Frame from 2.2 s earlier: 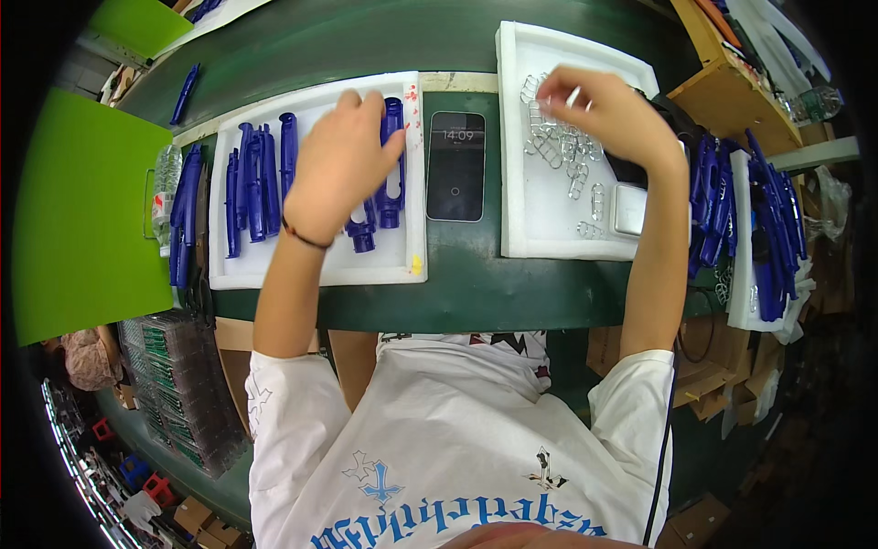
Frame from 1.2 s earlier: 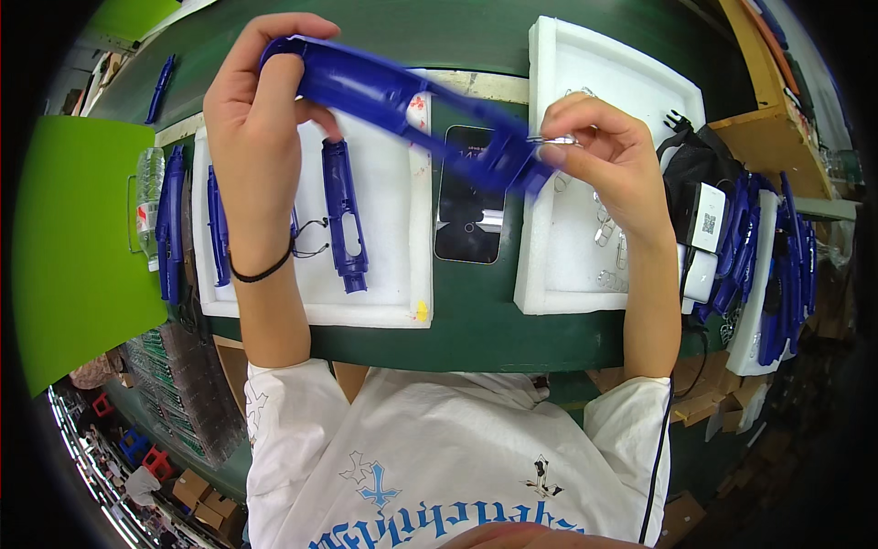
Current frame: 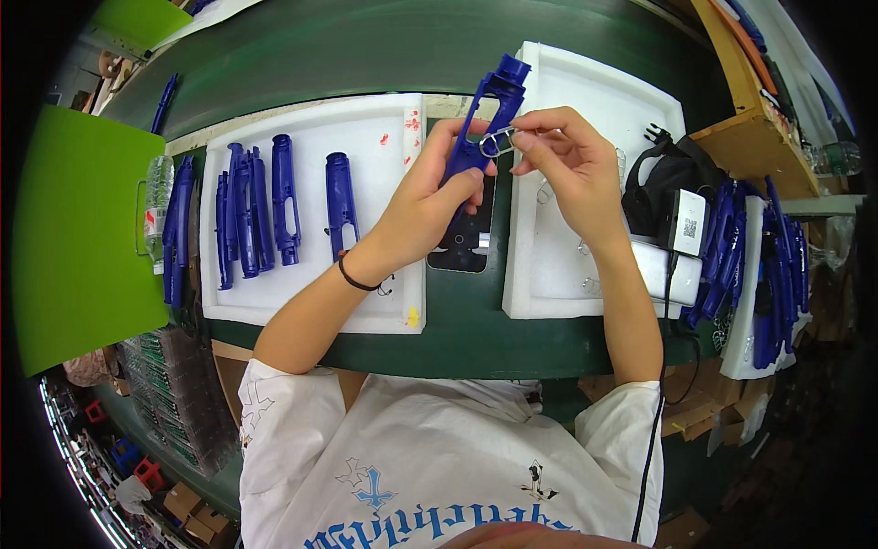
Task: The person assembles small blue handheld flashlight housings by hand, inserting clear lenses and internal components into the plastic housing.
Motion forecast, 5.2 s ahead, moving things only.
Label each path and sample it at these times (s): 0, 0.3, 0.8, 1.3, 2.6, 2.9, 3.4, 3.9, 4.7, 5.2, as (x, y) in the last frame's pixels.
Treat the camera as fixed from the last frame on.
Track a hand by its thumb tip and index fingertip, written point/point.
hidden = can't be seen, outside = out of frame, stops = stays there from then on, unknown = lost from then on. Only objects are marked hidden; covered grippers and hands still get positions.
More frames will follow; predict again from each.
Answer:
blue plastic housing: (479, 133) (473, 132) (468, 130) (478, 136) (490, 155) (489, 158) (487, 160) (504, 167) (511, 166) (503, 180)
silver oval window insert: (501, 140) (490, 153) (489, 147) (532, 131) (497, 143) (499, 145) (494, 146) hidden hidden (510, 160)
left hand: (479, 173)/(483, 129) (488, 168)/(480, 135) (482, 156)/(475, 127) (477, 166)/(486, 133) (498, 185)/(502, 161) (497, 183)/(502, 159) (488, 167)/(493, 175) (502, 179)/(502, 191) (513, 179)/(528, 175) (506, 174)/(522, 182)
right hand: (520, 143)/(517, 126) (509, 166)/(502, 134) (500, 169)/(497, 139) (539, 135)/(535, 123) (511, 144)/(519, 126) (512, 150)/(521, 123) (507, 155)/(519, 137) (524, 137)/(503, 112) (529, 140)/(495, 138) (562, 148)/(476, 139)

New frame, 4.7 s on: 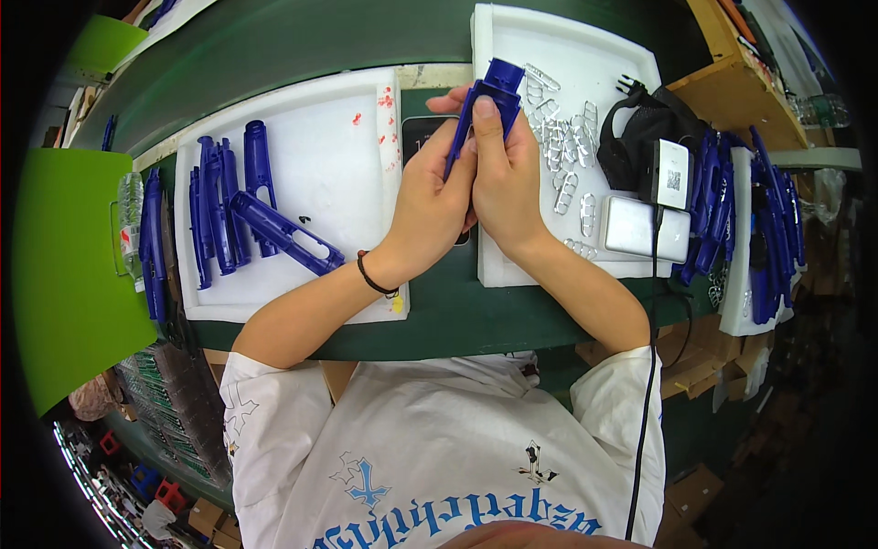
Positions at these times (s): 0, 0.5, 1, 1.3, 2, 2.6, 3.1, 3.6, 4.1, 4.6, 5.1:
blue plastic housing: (477, 130) (471, 145) (466, 149) (466, 149) (459, 152) (364, 96) outside (290, 38) stops
blue plastic housing: (285, 233) (285, 233) (285, 233) (285, 233) (285, 233) (285, 233) (285, 233) (285, 233) (285, 233) (285, 233) (279, 264)
silver oval window insert: hidden (469, 124) (462, 125) (464, 126) (455, 138) (349, 70) (304, 67) (259, 67) (216, 71) stops
left hand: (476, 142)/(493, 136) (466, 136)/(487, 144) (424, 119)/(492, 161) (424, 120)/(492, 160) (415, 113)/(489, 157) (324, 90)/(392, 69) outside (459, 129)/(449, 96) (472, 140)/(452, 85) (472, 130)/(464, 69) (272, 261)/(293, 223)
right hand: (488, 97)/(453, 101) (523, 100)/(431, 104) (534, 84)/(423, 98) (529, 84)/(420, 100) (492, 88)/(456, 126) (472, 98)/(464, 92) (491, 78)/(483, 72) (525, 61)/(520, 51) (539, 71)/(530, 62) (567, 59)/(553, 61) (533, 166)/(518, 140)

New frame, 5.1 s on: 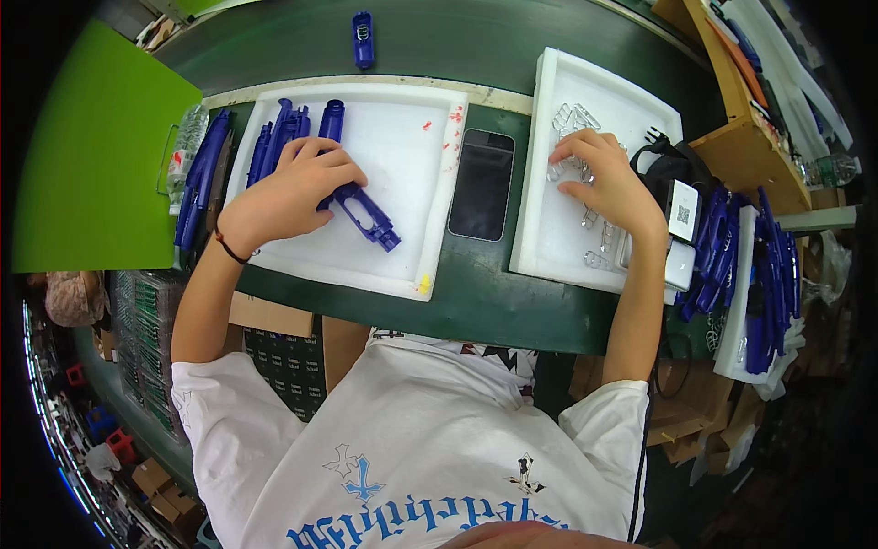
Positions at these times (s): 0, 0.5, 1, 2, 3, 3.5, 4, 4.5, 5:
blue plastic housing: (348, 200) (467, 95) (505, 127) (504, 133) (522, 144) (521, 135) (519, 141) (515, 135) (518, 120)
silver oval window insert: hidden (561, 165) (523, 90) (512, 100) hidden hidden (526, 122) stops
left hand: (326, 212)/(359, 183) (503, 125)/(472, 107) (504, 145)/(515, 119) (507, 135)/(512, 135) (520, 155)/(531, 142) (517, 143)/(530, 135) (523, 139)/(532, 167) (519, 135)/(532, 147) (527, 144)/(527, 132)
right hand: (567, 188)/(559, 164) (563, 175)/(564, 163) (545, 105)/(545, 89) (527, 119)/(524, 98) (532, 111)/(506, 111) (544, 104)/(503, 99) (542, 132)/(506, 113) (529, 111)/(498, 101) (532, 111)/(521, 98)

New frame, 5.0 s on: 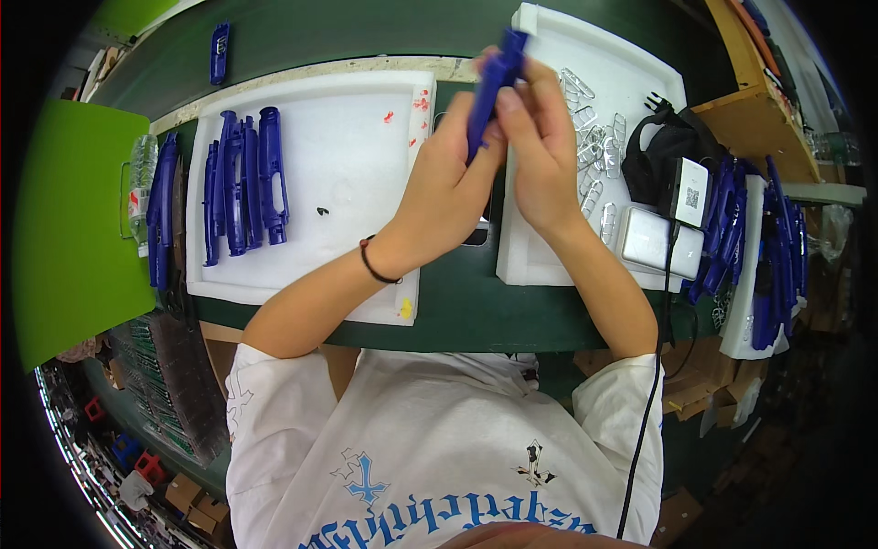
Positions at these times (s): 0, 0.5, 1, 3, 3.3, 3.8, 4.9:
blue plastic housing: (490, 110) (483, 127) (499, 135) outside stops
blue plastic housing: (272, 176) (272, 176) (272, 176) (272, 176) (260, 172) (359, 127) (462, 115)
silver oval window insert: (494, 117) (491, 113) (513, 116) outside stops
silver oval window insert: hidden hidden hidden hidden (577, 83) (546, 57) (502, 87)
left hand: (505, 130)/(505, 112) (503, 171)/(487, 115) (514, 177)/(503, 120) (307, 168)/(288, 145) (281, 208)/(265, 170) (321, 134)/(341, 118) (459, 116)/(474, 86)
right hand: (508, 90)/(493, 71) (525, 60)/(495, 84) (541, 66)/(519, 86) (582, 75)/(585, 64) (578, 90)/(579, 68) (555, 63)/(541, 53) (523, 80)/(528, 66)

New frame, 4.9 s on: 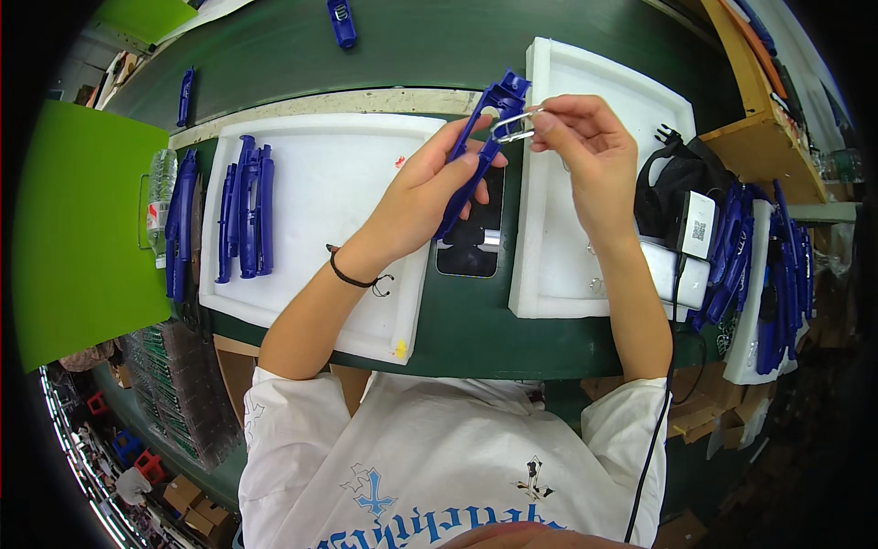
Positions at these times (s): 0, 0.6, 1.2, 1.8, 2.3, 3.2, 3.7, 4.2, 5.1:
blue plastic housing: (476, 158) (489, 158) (480, 155) (487, 158) (514, 173) (526, 192) (529, 193) (530, 190) (461, 97)
silver oval window insert: (514, 128) (502, 153) (483, 143) (496, 151) (516, 163) (546, 181) (559, 201) (556, 191) (489, 74)
left hand: (473, 156)/(489, 123) (480, 179)/(501, 139) (485, 154)/(495, 144) (491, 154)/(500, 152) (512, 177)/(519, 168) (514, 166)/(524, 165) (527, 200)/(538, 189) (503, 237)/(539, 191) (439, 101)/(448, 84)
right hand: (535, 121)/(540, 106) (515, 143)/(513, 125) (502, 160)/(501, 121) (502, 155)/(509, 115) (524, 134)/(487, 124) (574, 116)/(490, 121) (558, 121)/(531, 129) (557, 110)/(534, 151) (576, 118)/(583, 124)

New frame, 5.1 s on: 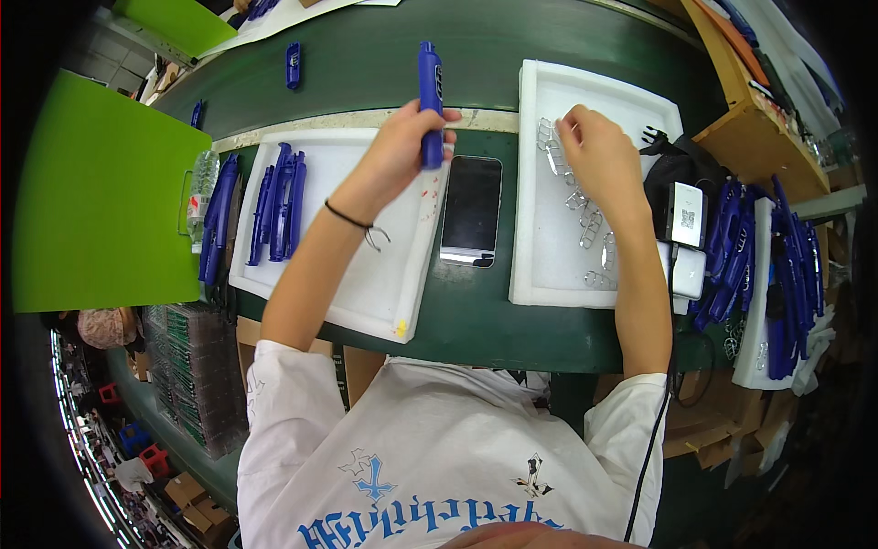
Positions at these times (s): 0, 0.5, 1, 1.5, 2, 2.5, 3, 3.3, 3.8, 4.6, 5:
blue plastic housing: (431, 106) (409, 58) (366, 61) stops
blue plastic housing: (295, 205) (295, 205) (289, 194) (339, 209) (331, 169) (453, 127) (461, 148) (475, 156) (470, 148) (495, 159) (514, 161)
silver oval window insert: (439, 85) (411, 47) (370, 51) (370, 51) (370, 51) (370, 51) (370, 51) (370, 51) (370, 51) (370, 51) hidden
silver oval window insert: hidden (549, 143) (530, 125) (528, 124) (501, 149) (508, 125) (504, 136) (500, 146) (486, 143) hidden hidden
left hand: (438, 117)/(448, 104) (426, 75)/(398, 63) (303, 207)/(288, 195) (347, 212)/(321, 206) (360, 192)/(354, 174) (473, 132)/(480, 122) (485, 167)/(487, 124) (491, 174)/(507, 141) (487, 175)/(502, 148) (503, 182)/(516, 161) (518, 177)/(526, 162)
right hand: (560, 126)/(570, 132) (555, 158)/(562, 144) (528, 130)/(522, 114) (526, 132)/(520, 115) (505, 139)/(501, 126) (514, 134)/(518, 107) (528, 133)/(517, 116) (519, 142)/(527, 137) (512, 144)/(505, 128) (522, 143)/(484, 136) (541, 137)/(503, 121)

